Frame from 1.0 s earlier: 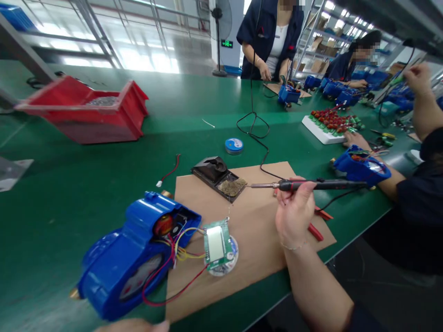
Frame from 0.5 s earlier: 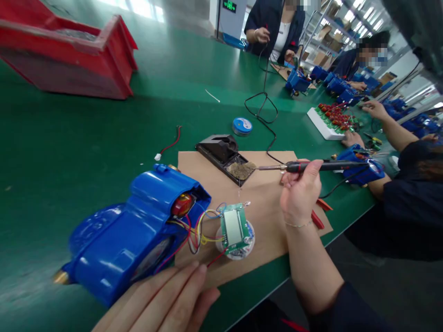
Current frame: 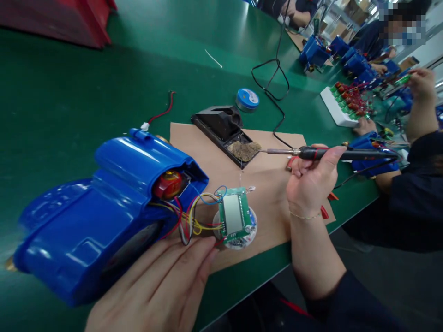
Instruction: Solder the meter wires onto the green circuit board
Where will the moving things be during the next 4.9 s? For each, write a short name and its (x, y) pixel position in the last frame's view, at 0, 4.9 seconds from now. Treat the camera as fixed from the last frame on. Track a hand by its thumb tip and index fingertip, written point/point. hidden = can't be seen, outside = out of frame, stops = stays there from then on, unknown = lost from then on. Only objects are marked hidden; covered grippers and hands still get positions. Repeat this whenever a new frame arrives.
black and red soldering iron: (324, 153) (344, 219)
right hand: (349, 147)/(313, 151) (379, 287)/(367, 226)

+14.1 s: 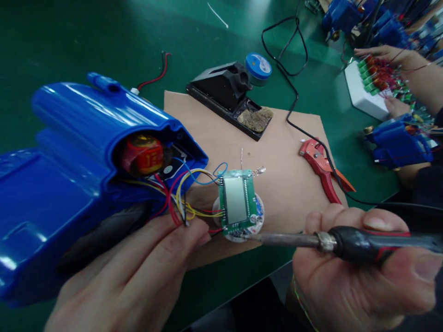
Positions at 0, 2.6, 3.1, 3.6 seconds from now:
black and red soldering iron: (350, 243) (325, 242) stops
left hand: (179, 272)/(193, 231) (223, 318)/(212, 292) (237, 319)/(223, 295) (198, 280)/(201, 250)
right hand: (434, 254)/(373, 233) (390, 248)/(344, 225) (391, 268)/(345, 227) (389, 258)/(343, 225)

